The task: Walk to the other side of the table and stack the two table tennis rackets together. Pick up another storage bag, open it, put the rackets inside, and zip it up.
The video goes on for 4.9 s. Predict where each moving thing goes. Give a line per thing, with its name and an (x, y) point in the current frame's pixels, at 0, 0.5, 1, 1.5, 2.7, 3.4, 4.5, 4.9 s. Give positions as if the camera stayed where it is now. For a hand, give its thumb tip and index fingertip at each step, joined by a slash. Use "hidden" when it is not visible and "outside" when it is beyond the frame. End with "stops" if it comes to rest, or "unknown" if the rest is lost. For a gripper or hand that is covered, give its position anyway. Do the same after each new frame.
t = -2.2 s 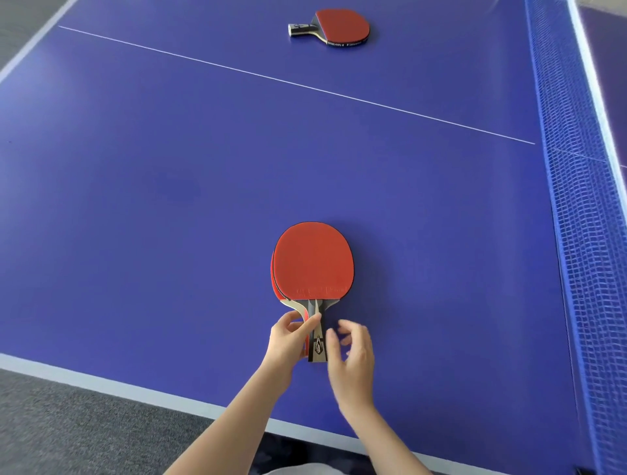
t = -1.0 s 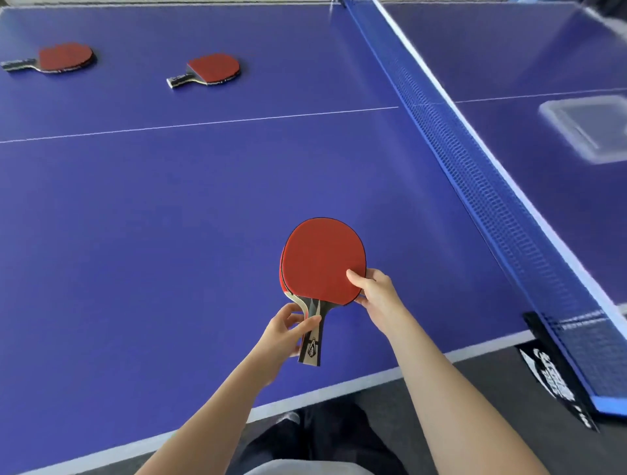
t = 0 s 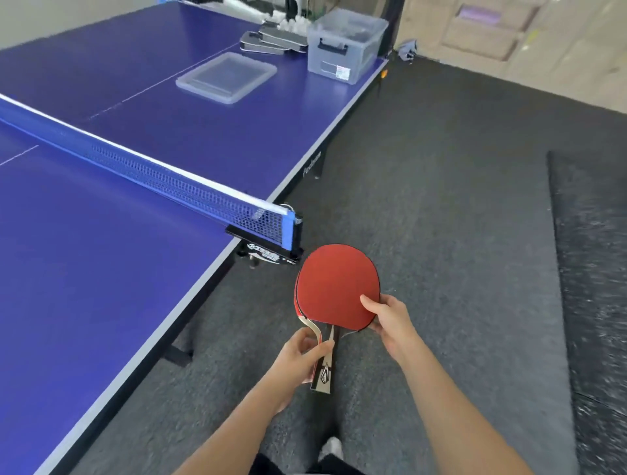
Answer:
stacked pair of red table tennis rackets: (335, 299) (405, 237) (364, 161) (278, 135) (216, 172) (217, 172) (226, 157) (226, 157)
left hand: (332, 342)/(326, 341) (406, 267)/(398, 269) (371, 178)/(366, 184) (298, 144)/(296, 151) (234, 178)/(233, 180) (235, 179)/(230, 193) (334, 82)/(317, 78) (366, 43)/(350, 39)
right hand: (360, 298)/(365, 295) (425, 239)/(428, 240) (379, 155)/(381, 158) (286, 125)/(287, 129) (222, 162)/(226, 164) (229, 159)/(231, 159) (356, 85)/(353, 77) (387, 52)/(387, 44)

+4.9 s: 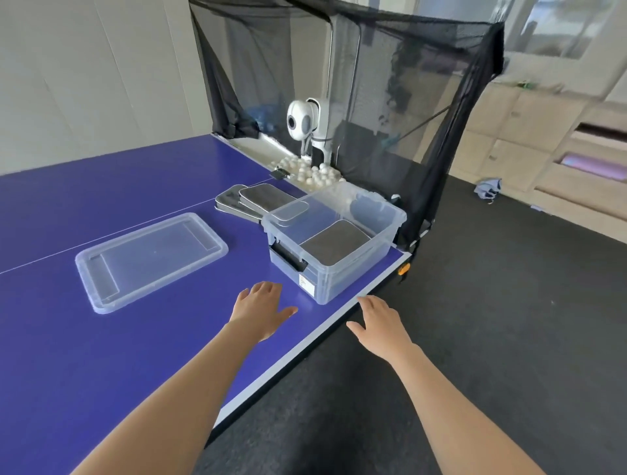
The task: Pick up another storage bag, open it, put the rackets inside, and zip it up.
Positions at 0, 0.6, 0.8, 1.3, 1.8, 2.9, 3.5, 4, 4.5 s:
gray zippered racket bag with white piping: (272, 200) (272, 200) (272, 200) (272, 200) (272, 200) (269, 181) (230, 163) (175, 269) (97, 401)
left hand: (294, 305)/(278, 282) (304, 211)/(289, 203) (296, 201)/(279, 196) (280, 187)/(264, 189) (271, 203)/(254, 211) (260, 185)/(241, 188) (216, 173)/(204, 173) (153, 293)/(140, 279) (78, 431)/(43, 422)
right hand: (347, 318)/(358, 293) (347, 218)/(353, 205) (338, 202)/(342, 192) (315, 178)/(314, 171) (296, 189)/(297, 186) (281, 174)/(282, 166) (249, 161)/(249, 142) (190, 221)/(180, 206) (72, 338)/(44, 343)

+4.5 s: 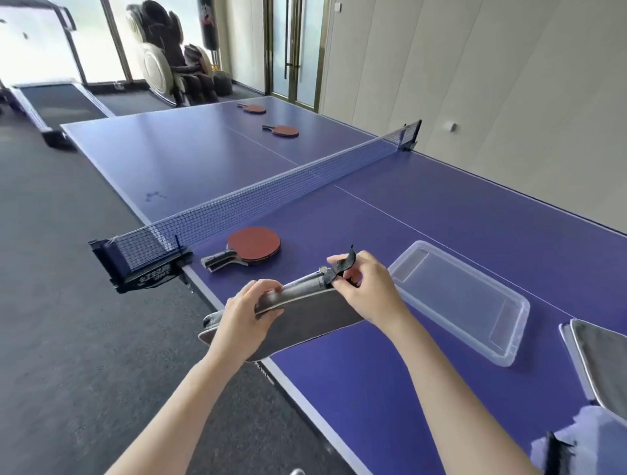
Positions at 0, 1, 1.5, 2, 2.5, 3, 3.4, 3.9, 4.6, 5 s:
gray zippered racket bag with white piping: (297, 313) (329, 235) (319, 201) (311, 204) (316, 212) (328, 218) (334, 215) (340, 221) (343, 243) (343, 286)
left hand: (280, 312)/(282, 289) (316, 225)/(317, 213) (299, 179)/(304, 178) (293, 190)/(299, 186) (297, 194)/(303, 191) (310, 193)/(314, 191) (315, 199)/(313, 199) (323, 214)/(314, 217) (325, 231)/(319, 227) (327, 262)/(329, 264)
right hand: (331, 274)/(323, 262) (386, 220)/(391, 210) (384, 204)/(383, 196) (380, 204)/(366, 184) (385, 202)/(379, 196) (383, 240)/(380, 235) (367, 272)/(365, 264) (329, 281)/(329, 273) (362, 282)/(359, 287) (377, 298)/(359, 298)

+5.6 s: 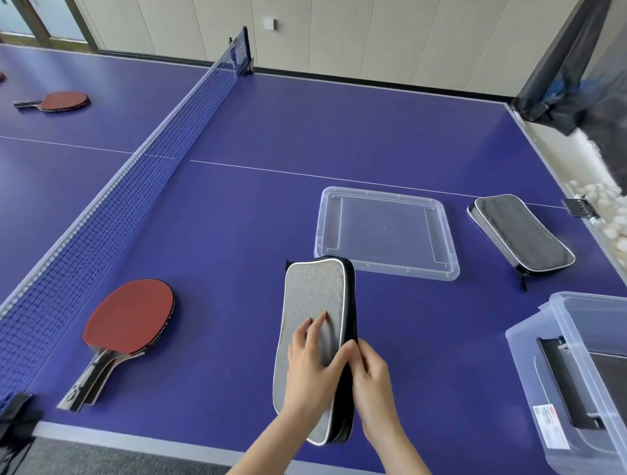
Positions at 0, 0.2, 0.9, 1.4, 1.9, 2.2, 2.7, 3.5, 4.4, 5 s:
stacked pair of red table tennis rackets: (124, 327) (124, 327) (124, 327) (124, 327) (124, 327) (124, 327) (116, 324) (123, 303) (379, 344) (392, 338)
gray zippered racket bag with white piping: (315, 348) (319, 351) (314, 363) (314, 367) stops
left hand: (350, 340)/(326, 307) (347, 347)/(326, 313) (237, 348)/(232, 325) (238, 356)/(230, 336) (198, 343)/(178, 324) (125, 328)/(101, 313) (113, 322)/(99, 310) (145, 305)/(134, 296) (351, 344)/(327, 336) (349, 342)/(324, 335)
right hand: (347, 345)/(334, 356) (352, 342)/(343, 365) (403, 368)/(403, 369) (403, 375)/(408, 378) (363, 348)/(374, 337) (261, 331)/(271, 319) (149, 326)/(177, 315) (181, 312)/(204, 303) (386, 354)/(389, 348) (384, 351)/(399, 339)

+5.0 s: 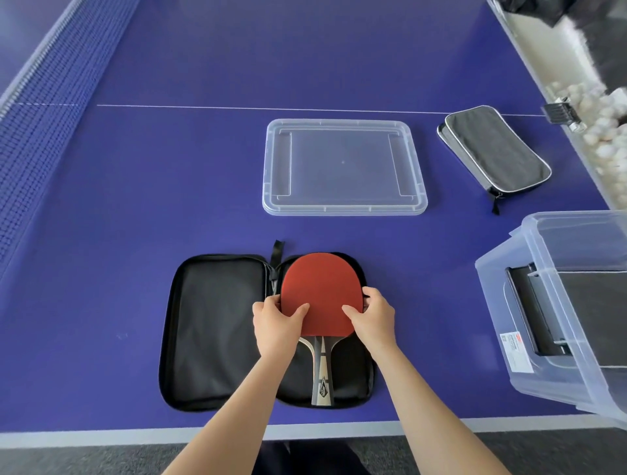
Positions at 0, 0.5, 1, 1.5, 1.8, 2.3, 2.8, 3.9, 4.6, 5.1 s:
stacked pair of red table tennis rackets: (321, 308) (274, 345) (274, 345) (274, 345) (274, 345) hidden hidden hidden hidden hidden
gray zippered racket bag with white piping: (265, 332) (265, 332) (267, 331) (286, 339) (297, 328) (328, 329) (335, 329) (327, 315) (234, 224) (212, 210)
left hand: (305, 299)/(279, 295) (219, 310)/(189, 304) (175, 351)/(163, 339) (281, 390)/(264, 330) (313, 399)/(282, 326) (287, 315)/(266, 307) (309, 315)/(284, 313) (307, 306)/(287, 299) (219, 226)/(202, 242) (200, 214)/(181, 231)
right hand: (344, 302)/(362, 286) (360, 313)/(378, 300) (351, 331)/(362, 318) (251, 323)/(258, 307) (304, 323)/(305, 307) (367, 330)/(371, 316) (379, 329)/(380, 321) (381, 310)/(390, 296) (247, 311)/(269, 318) (263, 310)/(264, 319)

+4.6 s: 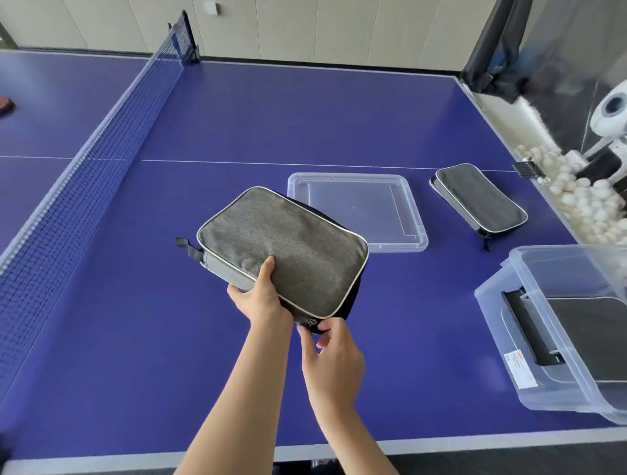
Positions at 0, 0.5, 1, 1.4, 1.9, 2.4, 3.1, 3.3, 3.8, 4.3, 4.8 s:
gray zippered racket bag with white piping: (284, 254) (269, 243) (270, 243) (265, 229) (275, 247) (280, 253) (297, 276) (300, 277) (299, 279) (295, 299) (290, 312)
left hand: (273, 256)/(254, 270) (260, 245)/(239, 260) (254, 243)/(235, 255) (252, 235)/(230, 240) (253, 249)/(234, 244) (250, 254)/(240, 234) (265, 281)/(256, 245) (269, 282)/(260, 239) (267, 289)/(261, 243) (260, 312)/(259, 261) (269, 325)/(269, 270)
right hand: (297, 325)/(315, 331) (310, 324)/(313, 330) (347, 307)/(354, 313) (357, 271)/(365, 281) (370, 253)/(372, 255) (360, 246)/(362, 247) (363, 244)/(364, 241) (366, 240)/(368, 237) (369, 283)/(365, 285) (371, 298)/(367, 306) (390, 247)/(388, 259)

